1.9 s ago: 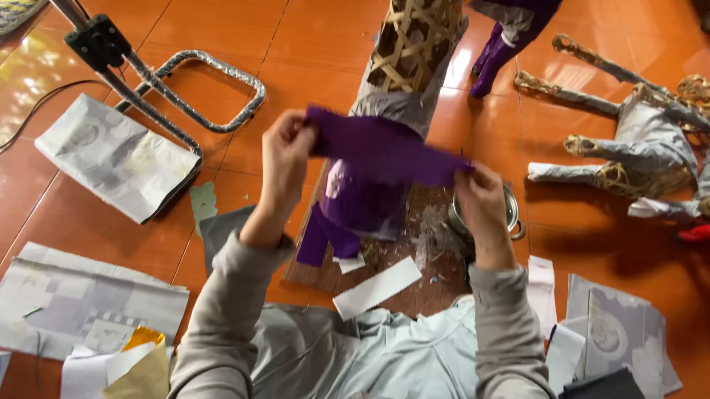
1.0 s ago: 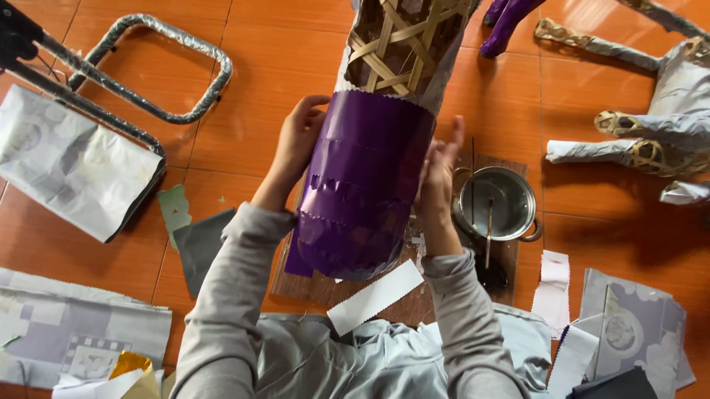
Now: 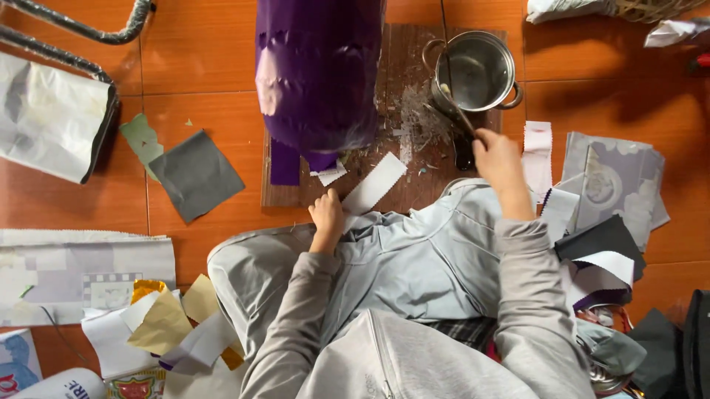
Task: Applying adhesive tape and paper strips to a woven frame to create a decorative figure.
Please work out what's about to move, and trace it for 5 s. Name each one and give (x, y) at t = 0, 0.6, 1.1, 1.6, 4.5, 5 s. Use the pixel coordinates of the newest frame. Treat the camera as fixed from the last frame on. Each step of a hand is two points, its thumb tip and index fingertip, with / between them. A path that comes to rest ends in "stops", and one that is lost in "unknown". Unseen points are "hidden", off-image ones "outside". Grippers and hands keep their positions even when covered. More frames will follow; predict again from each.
purple paper strip with white back: (374, 184) (375, 201) (364, 204) (354, 194) (352, 190) (349, 189)
thin wooden glue brush: (459, 112) (399, 191) (391, 224) (382, 257) (487, 104) (487, 104)
left hand: (346, 207)/(334, 197) (360, 210)/(357, 209) (356, 214)/(358, 218) (354, 203)/(368, 206) (337, 223)/(338, 205) (326, 219)/(321, 214)
right hand: (478, 141)/(479, 131) (418, 210)/(414, 196) (432, 215)/(430, 212) (409, 278)/(398, 264) unknown

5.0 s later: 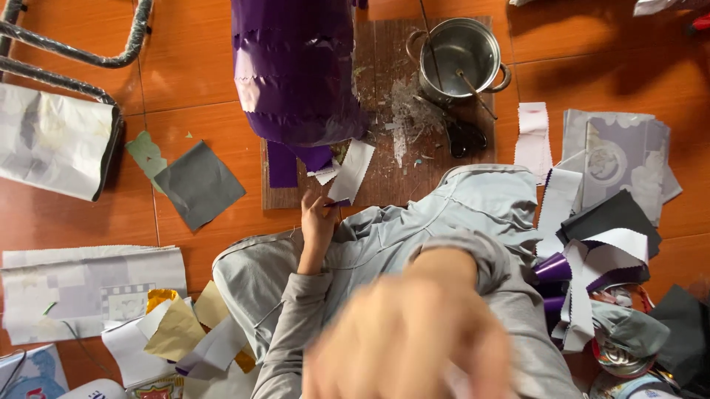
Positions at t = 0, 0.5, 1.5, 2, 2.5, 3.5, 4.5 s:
woven bamboo animal figure partly covered in purple paper: (296, 67) (296, 67) (296, 67) (296, 67) (296, 67) outside outside
purple paper strip with white back: (352, 172) (354, 177) outside outside hidden hidden hidden
left hand: (336, 207)/(331, 202) (313, 181)/(315, 164) outside outside (219, 57)/(228, 63) (331, 75)/(322, 51) (270, 112)/(264, 87)
right hand: outside/(427, 371) (390, 188)/(385, 174) outside outside (419, 37)/(417, 28) (370, 102)/(395, 69) (363, 108)/(372, 81)

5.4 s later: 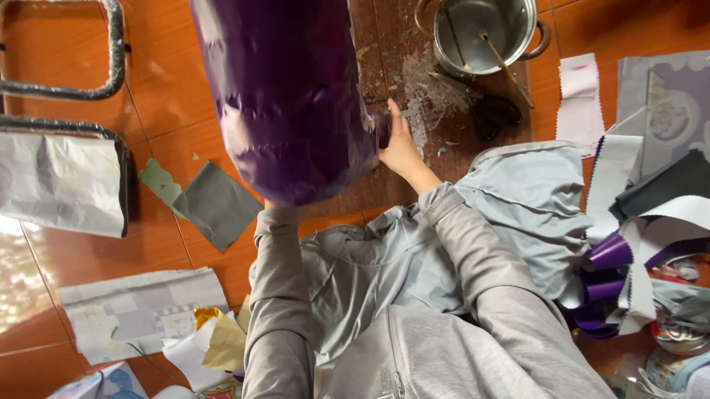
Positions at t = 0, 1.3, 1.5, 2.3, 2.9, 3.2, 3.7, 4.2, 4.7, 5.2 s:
woven bamboo animal figure partly covered in purple paper: (288, 94) (170, 184) (184, 193) (224, 178) (212, 158) stops
left hand: (318, 129)/(311, 110) (284, 160)/(268, 147) (281, 171)/(262, 153) (291, 167)/(278, 152) (280, 195)/(272, 192) (277, 193)/(266, 196) (283, 188)/(261, 191) (282, 194)/(261, 192) (282, 201)/(263, 193) (316, 216)/(315, 209)

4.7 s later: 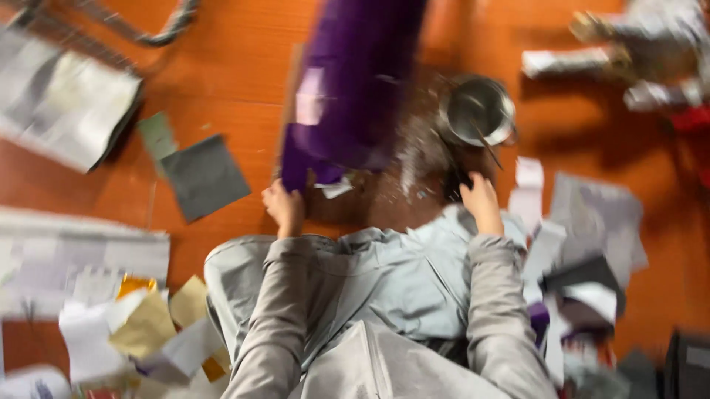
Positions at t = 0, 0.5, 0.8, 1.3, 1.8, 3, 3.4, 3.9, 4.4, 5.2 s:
long white-backed purple strip with zigzag edge: (577, 311) (577, 311) (577, 311) (577, 311) (560, 276) (675, 232) (479, 146) (376, 178) (416, 175) (386, 147)
left hand: (293, 191)/(278, 180) (332, 201)/(331, 195) (331, 194)/(330, 191) (332, 201)/(334, 198) (333, 199)/(336, 194) (407, 215)/(414, 197) (418, 200)/(416, 189) (342, 184)/(340, 177) (363, 200)/(356, 179) (379, 201)/(351, 175)
right hand: (462, 185)/(473, 172) (531, 251)/(534, 248) (520, 255)/(521, 255) (533, 211)/(540, 197) (528, 257)/(529, 252) (543, 224)/(573, 193) (435, 172)/(459, 106) (410, 202)/(407, 192) (407, 186)/(407, 184) (389, 136)/(390, 131)

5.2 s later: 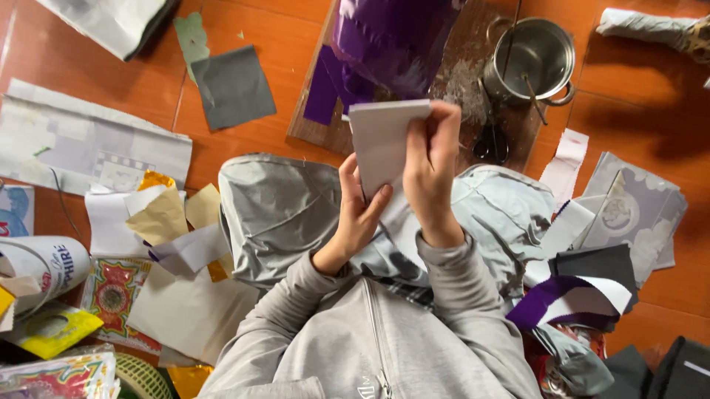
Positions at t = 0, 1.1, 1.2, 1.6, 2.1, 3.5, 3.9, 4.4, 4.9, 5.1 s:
black-handled pinking shears: (490, 133) (490, 133) (490, 133) (490, 133) (490, 133) (509, 121) (455, 202) (445, 219) (449, 229) (445, 228)
long white-backed purple strip with zigzag edge: (386, 150) (367, 182) (364, 181) (358, 178) (359, 182) (351, 195) (374, 180) (377, 179) (378, 191) (378, 194)
left hand: (388, 187)/(366, 152) (349, 174)/(341, 133) (351, 163)/(346, 136) (348, 158)/(347, 144) (352, 158)/(332, 134) (331, 149)/(347, 149) (376, 140)/(379, 119) (382, 149)/(385, 118) (387, 173)/(404, 137) (391, 185)/(418, 153)
right hand: (415, 120)/(417, 115) (383, 159)/(381, 159) (376, 163)/(374, 162) (372, 161)/(376, 169) (370, 161)/(368, 163) (505, 144)/(522, 112) (463, 231)/(449, 184) (452, 262)/(425, 205) (474, 266)/(424, 221) (483, 262)/(417, 229)

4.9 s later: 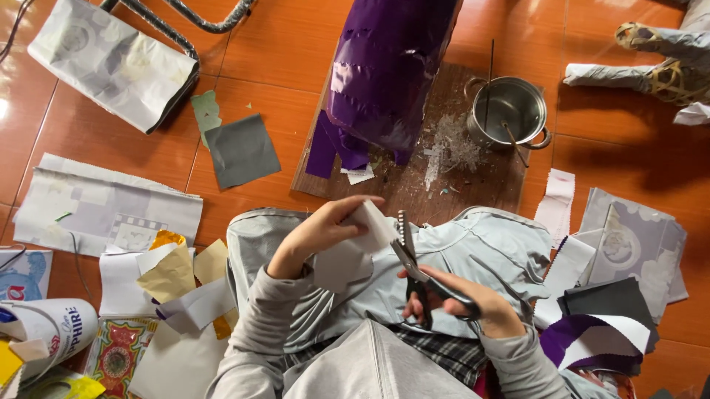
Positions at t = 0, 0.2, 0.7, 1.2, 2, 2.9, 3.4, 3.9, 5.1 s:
thin wooden glue brush: (515, 145) (515, 145) (515, 145) (515, 145) (515, 145) (515, 145) (515, 145) (515, 145) (540, 142)
black-handled pinking shears: (416, 274) (411, 273) (429, 257) (418, 253) (355, 318) (407, 278) (405, 262) (481, 158) (501, 199)
long white-backed purple strip with zigzag edge: (357, 244) (357, 247) (360, 242) (375, 264) (360, 248) (362, 239) (364, 246) (354, 231) (425, 212)
left hand: (363, 227)/(376, 194) (367, 237)/(388, 208) (369, 233)/(384, 202) (364, 240)/(369, 231) (358, 223)/(368, 203) (354, 233)/(360, 212) (359, 242)/(371, 227) (361, 213)/(371, 209) (392, 222)/(394, 209)
right hand: (444, 308)/(399, 270) (449, 303)/(393, 278) (426, 287)/(405, 257) (407, 240)/(426, 214) (357, 326)/(345, 301) (422, 309)/(387, 272) (418, 281)/(393, 260) (473, 179)/(484, 162) (532, 179)/(531, 172)

